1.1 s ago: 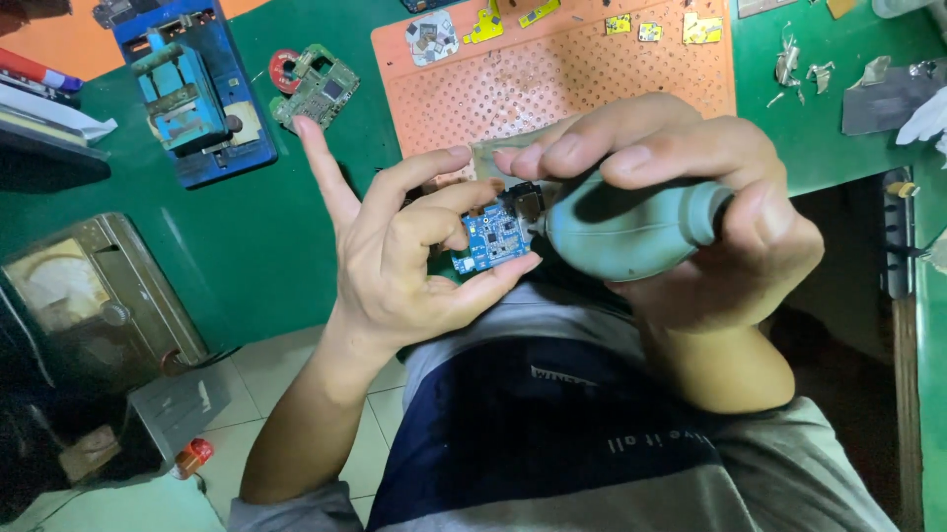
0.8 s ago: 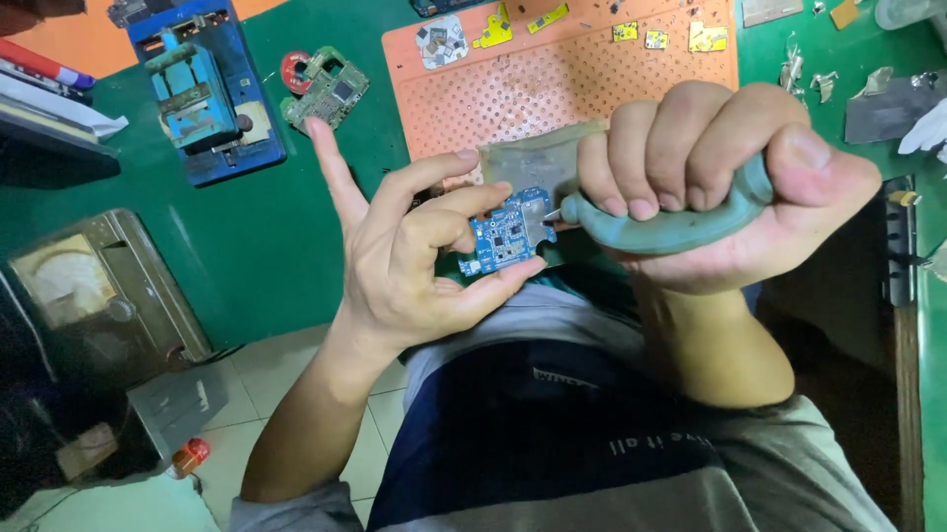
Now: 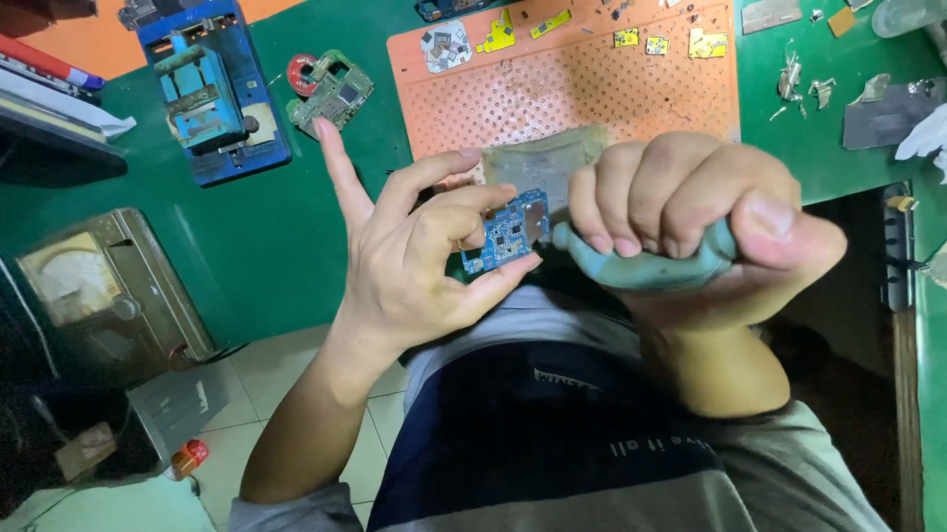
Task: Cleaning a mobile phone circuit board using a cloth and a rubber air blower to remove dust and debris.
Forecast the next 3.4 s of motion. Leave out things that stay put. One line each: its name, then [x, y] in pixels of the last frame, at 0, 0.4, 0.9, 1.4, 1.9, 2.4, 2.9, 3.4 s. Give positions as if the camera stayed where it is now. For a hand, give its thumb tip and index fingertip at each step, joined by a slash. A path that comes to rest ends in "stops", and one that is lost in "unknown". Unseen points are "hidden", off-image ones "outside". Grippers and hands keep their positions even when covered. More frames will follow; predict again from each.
teal rubber air blower: [648, 260] [563, 255] [508, 237] [527, 248] [755, 307] [698, 350] [492, 314] [537, 350]
blue phone circuit board: [507, 232] [481, 224] [471, 228] [487, 229] [711, 277] [660, 326] [450, 289] [301, 277]
small black box-shaped device with white labels: hidden hidden [425, 232] [414, 234] [269, 192] outside outside outside
left hand: [542, 246]/[486, 216] [509, 251]/[486, 164] [442, 297]/[391, 192] [445, 280]/[411, 260] [284, 218]/[180, 185] outside [284, 37]/outside [301, 275]/[249, 220]
right hand: [744, 213]/[679, 258] [515, 270]/[510, 193] [484, 255]/[474, 188] [500, 262]/[490, 189] [684, 324]/[692, 259] [639, 368]/[640, 298] [461, 334]/[476, 271] [504, 367]/[497, 305]

